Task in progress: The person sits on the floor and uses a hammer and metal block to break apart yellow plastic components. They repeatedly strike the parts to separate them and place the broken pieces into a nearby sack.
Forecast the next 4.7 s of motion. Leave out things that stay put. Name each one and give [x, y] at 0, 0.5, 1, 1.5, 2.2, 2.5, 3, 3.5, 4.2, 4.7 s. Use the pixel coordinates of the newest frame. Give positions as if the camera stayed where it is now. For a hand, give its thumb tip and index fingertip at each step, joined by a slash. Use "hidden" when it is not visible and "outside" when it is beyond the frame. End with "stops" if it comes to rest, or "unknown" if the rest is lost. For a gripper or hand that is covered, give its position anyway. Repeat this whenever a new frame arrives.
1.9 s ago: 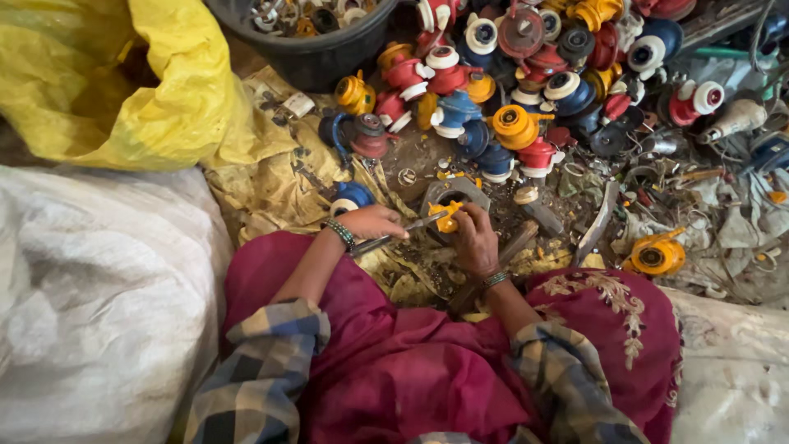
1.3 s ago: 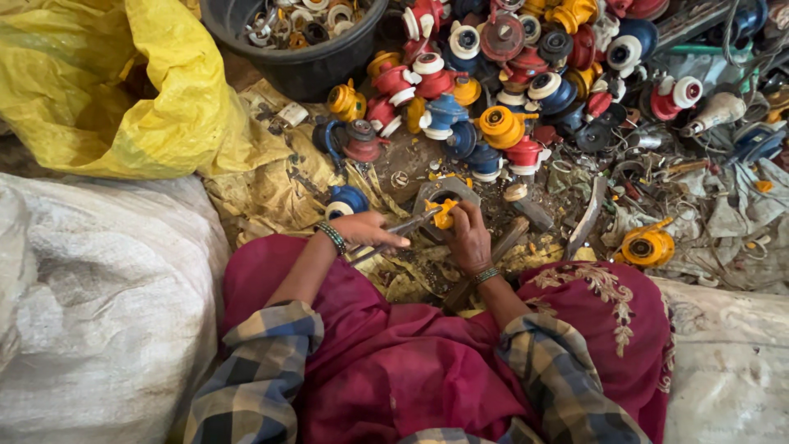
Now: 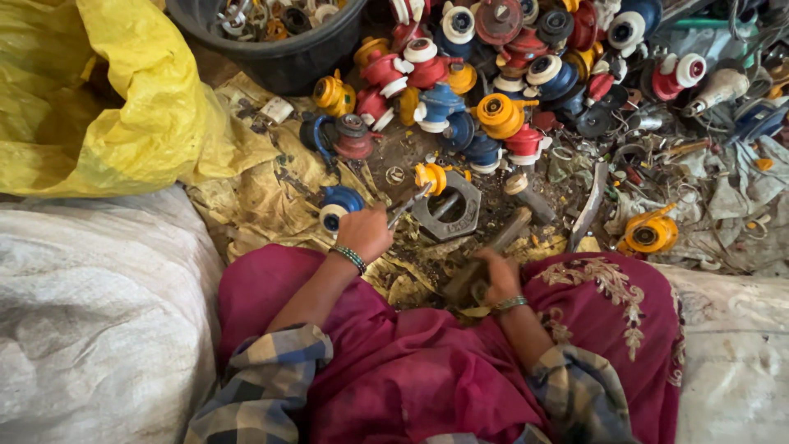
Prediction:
wooden-handled hammer: [501, 243] [519, 238] [466, 221] [545, 175] [598, 172] [522, 215] [580, 186] [561, 193] [508, 209] [580, 202]
yellow plastic regulator part: [430, 179] [431, 177] [433, 176] [436, 181] [435, 181] [422, 175] [431, 183] [430, 179] [425, 181] [443, 199]
left hand: [388, 226]/[379, 217] [387, 223]/[381, 215] [387, 220]/[381, 208] [384, 223]/[381, 215] [388, 226]/[380, 219] [379, 217]/[375, 217] [377, 222]/[374, 212] [376, 220]/[375, 207] [379, 228]/[369, 208] [398, 239]/[390, 223]
right hand: [479, 253]/[480, 254] [497, 249]/[497, 252] [455, 256]/[474, 241] [502, 220]/[532, 199] [525, 211]/[553, 196] [495, 237]/[519, 225] [531, 229]/[565, 213] [522, 233]/[548, 221] [489, 253]/[515, 236] [528, 249]/[560, 231]

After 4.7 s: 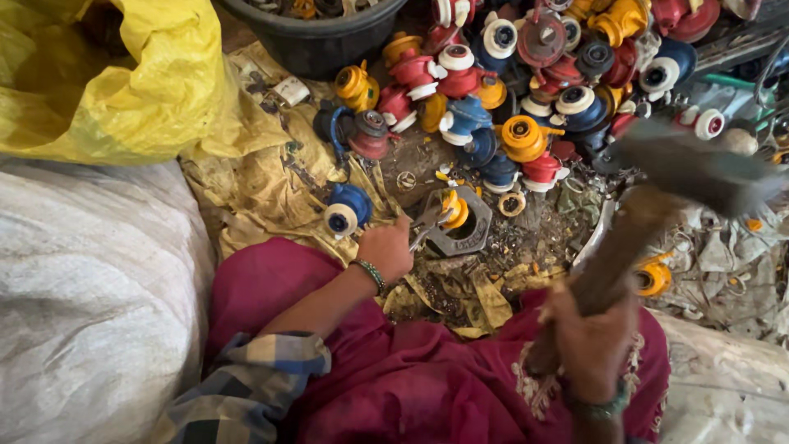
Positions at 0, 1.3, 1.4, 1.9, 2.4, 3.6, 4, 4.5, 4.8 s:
wooden-handled hammer: [620, 247] [548, 290] [585, 286] [500, 273] [646, 267] [513, 283] [510, 281] [514, 282] [516, 283]
metal pliers: [422, 229] [429, 231] [428, 231] [430, 236] [427, 225] [105, 56] [93, 48] [164, 69] [229, 92]
left hand: [407, 247]/[401, 230] [410, 241]/[407, 236] [407, 244]/[403, 238] [413, 257]/[409, 247] [406, 242]/[395, 233] [87, 33]/[134, 34] [79, 45]/[126, 35] [162, 66]/[170, 57] [225, 97]/[224, 68]
right hand: [557, 284]/[592, 271] [527, 315]/[541, 305] [553, 314]/[571, 303] [482, 292]/[497, 283] [593, 291]/[622, 277] [502, 283]/[498, 288] [501, 282]/[498, 288] [506, 280]/[503, 283] [509, 282]/[504, 285]

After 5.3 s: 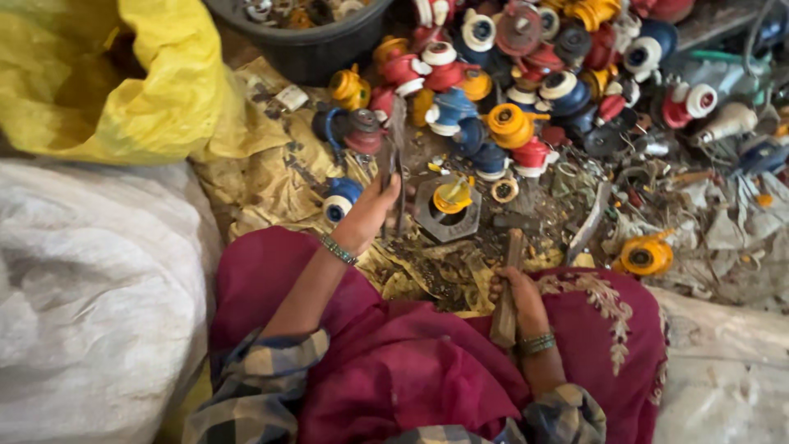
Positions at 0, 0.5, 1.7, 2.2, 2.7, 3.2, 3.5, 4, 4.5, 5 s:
wooden-handled hammer: [510, 271] [510, 272] [507, 273] [505, 272] [504, 273] [503, 272] [502, 276] [502, 260] [486, 257] [478, 258]
metal pliers: [393, 163] [407, 220] [416, 224] [406, 215] [422, 209] [436, 198] [422, 209] [413, 220] [413, 215] [417, 220]
left hand: [397, 179]/[411, 183] [410, 234]/[412, 227] [413, 243]/[420, 246] [399, 249]/[395, 230] [410, 220]/[401, 216] [427, 208]/[436, 197] [402, 212]/[394, 206] [389, 230]/[386, 229] [396, 224]/[392, 229] [401, 228]/[398, 226]
right hand: [503, 268]/[497, 275] [498, 269]/[494, 274] [496, 268]/[492, 271] [494, 267]/[490, 270] [493, 268]/[489, 271] [492, 268]/[489, 273] [490, 272]/[486, 277] [485, 281]/[508, 262] [470, 276]/[486, 265] [465, 269]/[480, 268]

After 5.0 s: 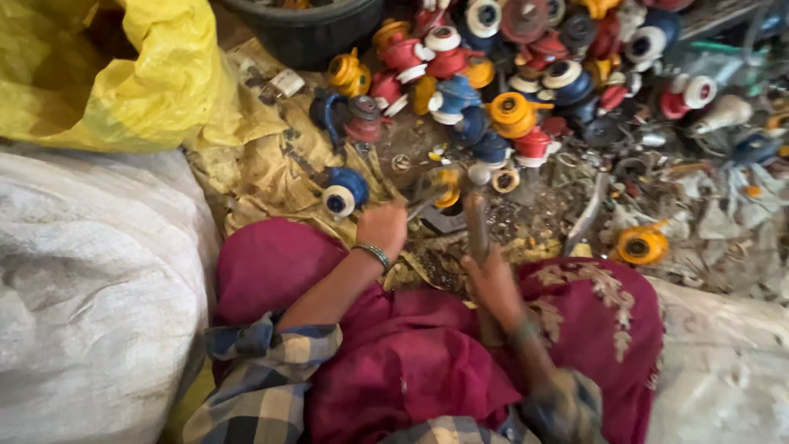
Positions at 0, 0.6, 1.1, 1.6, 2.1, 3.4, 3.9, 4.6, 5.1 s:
wooden-handled hammer: [480, 247] [561, 236] [623, 241] [512, 265] [514, 270] [504, 278] stops
metal pliers: [417, 207] [427, 207] [419, 210] [422, 203] [250, 64] [435, 220] [421, 226] [422, 224] [420, 217]
left hand: [401, 215]/[397, 213] [404, 220]/[401, 220] [397, 220]/[394, 220] [400, 212]/[398, 213] [267, 91]/[278, 117] [432, 231]/[432, 228] [430, 229]/[419, 222] [424, 234]/[411, 253] [390, 230]/[398, 211]
right hand: [466, 257]/[480, 257] [528, 265]/[525, 258] [593, 253]/[599, 247] [511, 255]/[500, 266] [516, 258]/[507, 266] [458, 204]/[465, 196] [458, 213]/[461, 203] [478, 228]/[486, 209] [481, 234]/[520, 202]

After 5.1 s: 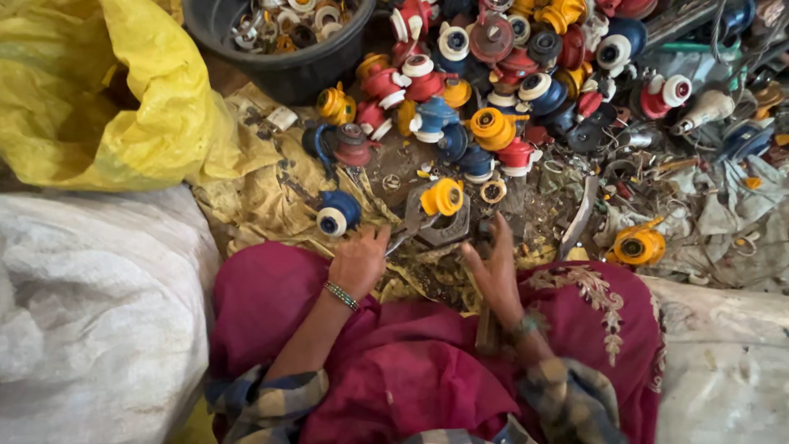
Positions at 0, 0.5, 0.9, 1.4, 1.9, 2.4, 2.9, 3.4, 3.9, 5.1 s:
wooden-handled hammer: [491, 286] [491, 286] [491, 286] [491, 286] [491, 286] [491, 286] [491, 286] [510, 283] [513, 245] [614, 241]
metal pliers: [404, 231] [429, 241] [428, 248] [423, 243] [424, 243] [420, 222] [411, 223] [417, 233] [426, 233] [427, 228]
yellow plastic regulator part: [443, 197] [480, 218] [476, 221] [475, 221] [472, 219] [463, 185] [452, 197] [452, 212] stops
left hand: [376, 245]/[383, 227] [402, 252]/[406, 236] [422, 262]/[415, 260] [412, 261]/[404, 243] [399, 255]/[400, 244] [421, 238]/[408, 231] [407, 245]/[397, 244] [396, 245]/[394, 236] [404, 241]/[402, 243] [405, 243]/[403, 245]
right hand: [465, 243]/[501, 209] [486, 220]/[478, 209] [483, 220]/[474, 211] [478, 228]/[475, 216] [486, 226]/[482, 217] [468, 148]/[452, 128] [442, 215]/[463, 175] [505, 267]/[501, 272] [494, 266]/[515, 246] [575, 268]/[597, 250]

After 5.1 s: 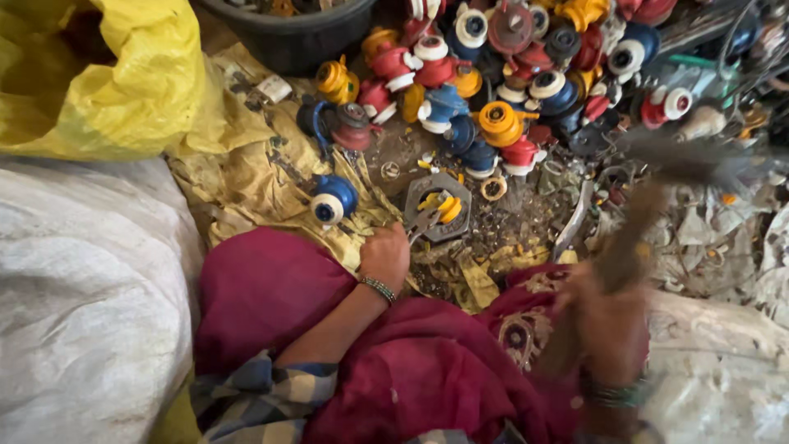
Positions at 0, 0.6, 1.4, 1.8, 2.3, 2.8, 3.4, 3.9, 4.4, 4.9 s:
wooden-handled hammer: [620, 253] [543, 253] [481, 258] [506, 275] [491, 273] stops
metal pliers: [420, 224] [417, 223] [416, 229] [413, 233] [410, 278] [403, 278] hidden hidden hidden hidden
yellow plastic regulator part: [443, 207] [443, 198] [380, 176] stops
small yellow plastic shard: hidden hidden hidden [466, 175] [466, 175] [466, 175] [466, 175] [472, 169] [478, 163] hidden
left hand: [394, 237]/[392, 239] [394, 240]/[391, 243] [386, 247]/[382, 247] [387, 251]/[384, 255] [384, 269]/[382, 273] [416, 200]/[417, 198] [422, 214]/[416, 217] stops
right hand: [578, 277]/[599, 259] [520, 271]/[537, 255] [469, 280]/[480, 269] [497, 268]/[494, 270] [468, 251]/[469, 229] [446, 225]/[445, 215] [498, 190]/[495, 179] [470, 191]/[460, 183] [492, 148]/[468, 155] [476, 147]/[461, 148]

